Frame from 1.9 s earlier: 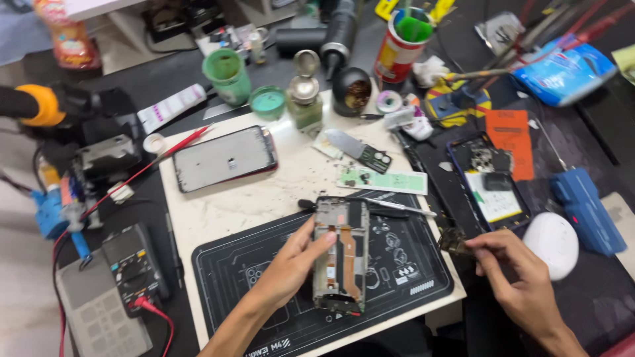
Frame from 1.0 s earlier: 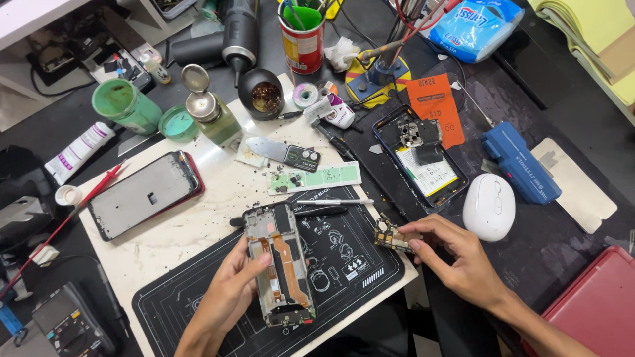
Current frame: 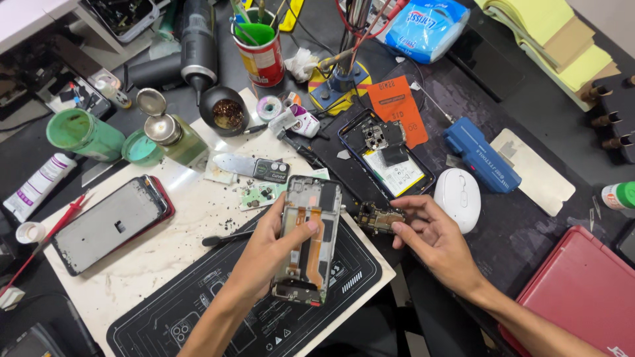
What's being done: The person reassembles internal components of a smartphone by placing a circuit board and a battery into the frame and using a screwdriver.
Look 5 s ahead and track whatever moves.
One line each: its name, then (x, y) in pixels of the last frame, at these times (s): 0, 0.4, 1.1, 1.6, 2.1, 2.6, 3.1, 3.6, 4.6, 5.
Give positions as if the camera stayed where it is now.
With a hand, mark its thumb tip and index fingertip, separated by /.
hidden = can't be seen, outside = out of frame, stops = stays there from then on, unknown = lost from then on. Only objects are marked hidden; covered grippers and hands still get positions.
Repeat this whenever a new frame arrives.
phone frame with orange flex cables: (307, 239) (297, 265) (301, 275) (320, 267) (306, 285) stops
small phone circuit board: (380, 218) (377, 220) (373, 221) (369, 225) (264, 206) (169, 254) (181, 255) (182, 261) (189, 267) (192, 267)
left hand: (316, 220)/(315, 192) (303, 246)/(294, 215) (314, 265)/(287, 226) (320, 301)/(298, 235) (293, 287)/(270, 254) (169, 256)/(169, 252) (182, 259)/(180, 253) (181, 262)/(187, 250) (212, 265)/(218, 260) (213, 265)/(219, 260)
right hand: (397, 229)/(393, 205) (395, 225)/(391, 209) (394, 228)/(391, 212) (391, 229)/(388, 213) (277, 200)/(274, 187) (206, 235)/(209, 223) (234, 222)/(232, 210) (223, 242)/(226, 228) (211, 263)/(193, 256) (213, 263)/(196, 256)

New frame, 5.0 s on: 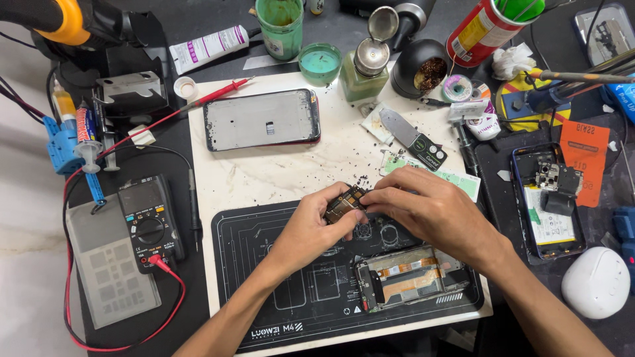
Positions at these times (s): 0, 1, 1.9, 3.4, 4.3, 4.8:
left hand: (360, 213)/(363, 211) (359, 213)/(357, 211) (359, 212)/(348, 213) (362, 215)/(352, 212) (358, 208)/(349, 208) (357, 204)/(362, 201)
right hand: (377, 215)/(368, 199) (377, 206)/(366, 186) (368, 213)/(371, 200) (366, 215)/(374, 207) (436, 171)/(438, 161) (421, 172)/(415, 162)

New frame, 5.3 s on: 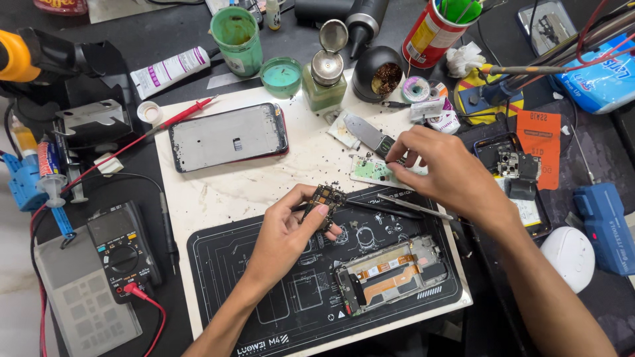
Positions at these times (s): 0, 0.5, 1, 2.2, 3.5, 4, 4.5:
right hand: (393, 171)/(396, 160) (377, 188)/(364, 183) (372, 202)/(361, 198) (344, 216)/(349, 200) (345, 218)/(353, 202) (347, 210)/(356, 198) (344, 216)/(346, 208)

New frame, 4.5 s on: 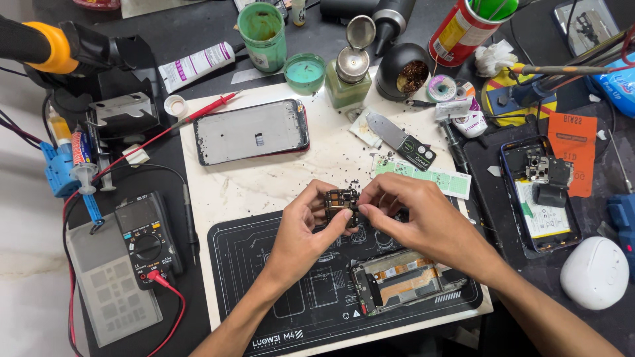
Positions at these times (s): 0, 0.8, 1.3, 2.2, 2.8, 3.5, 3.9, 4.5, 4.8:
small phone circuit board: (341, 206) (341, 207) (340, 207) (347, 209) (351, 209) (353, 213) (351, 213) (347, 211) (353, 215)
left hand: (349, 213)/(345, 202) (349, 214)/(345, 204) (348, 214)/(346, 204) (355, 221)/(354, 215) (354, 218)/(358, 214) (354, 220)/(350, 218) (352, 216)/(350, 210) (347, 212)/(342, 197) (350, 213)/(349, 214)
right hand: (363, 214)/(364, 207) (363, 217)/(366, 210) (361, 219)/(366, 213) (420, 178)/(422, 171) (405, 181)/(407, 172) (405, 185)/(408, 178) (405, 179)/(410, 170) (403, 182)/(395, 165) (403, 181)/(396, 170)

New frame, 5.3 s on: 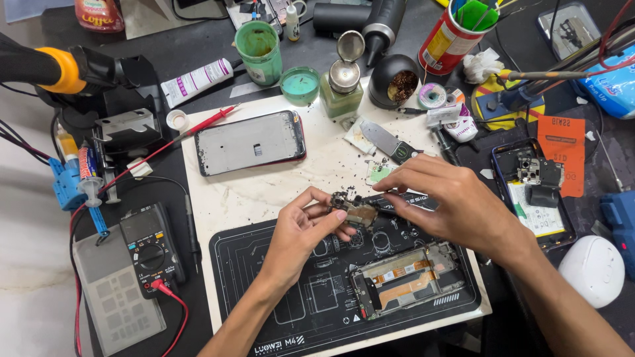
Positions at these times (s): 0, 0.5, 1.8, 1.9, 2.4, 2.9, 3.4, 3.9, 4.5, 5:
left hand: (341, 212)/(338, 208) (341, 211)/(343, 182) (336, 219)/(349, 185) (337, 219)/(350, 186) stops
right hand: (391, 204)/(381, 187) (382, 213)/(370, 192) (351, 230)/(350, 213) (352, 230)/(350, 213) (352, 230)/(349, 213) (360, 212)/(357, 195) (378, 203)/(373, 183) (358, 227)/(355, 209) stops

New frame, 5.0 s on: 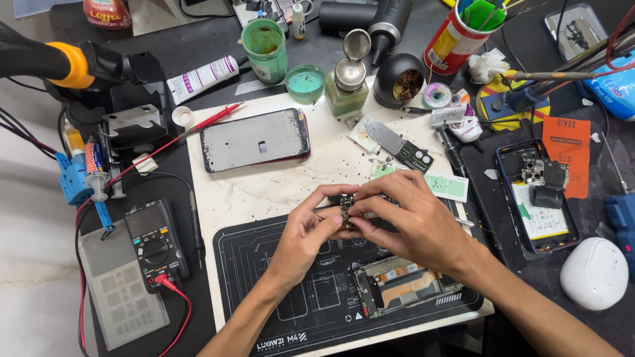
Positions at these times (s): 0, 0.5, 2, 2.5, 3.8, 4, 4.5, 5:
small phone circuit board: (348, 207) (349, 207) (350, 206) (349, 205) (373, 207) (377, 206) (379, 205) (374, 207)
left hand: (340, 215)/(356, 189) (340, 213)/(356, 189) (345, 213)/(359, 190) (345, 214)/(359, 190) (350, 214)/(353, 184) (345, 213)/(355, 195) (351, 218)/(358, 214) (348, 218)/(351, 214)
right hand: (359, 228)/(358, 212) (360, 228)/(359, 212) (360, 228)/(362, 213) (359, 229)/(358, 213) (360, 221)/(354, 192) (363, 221)/(358, 193) stops

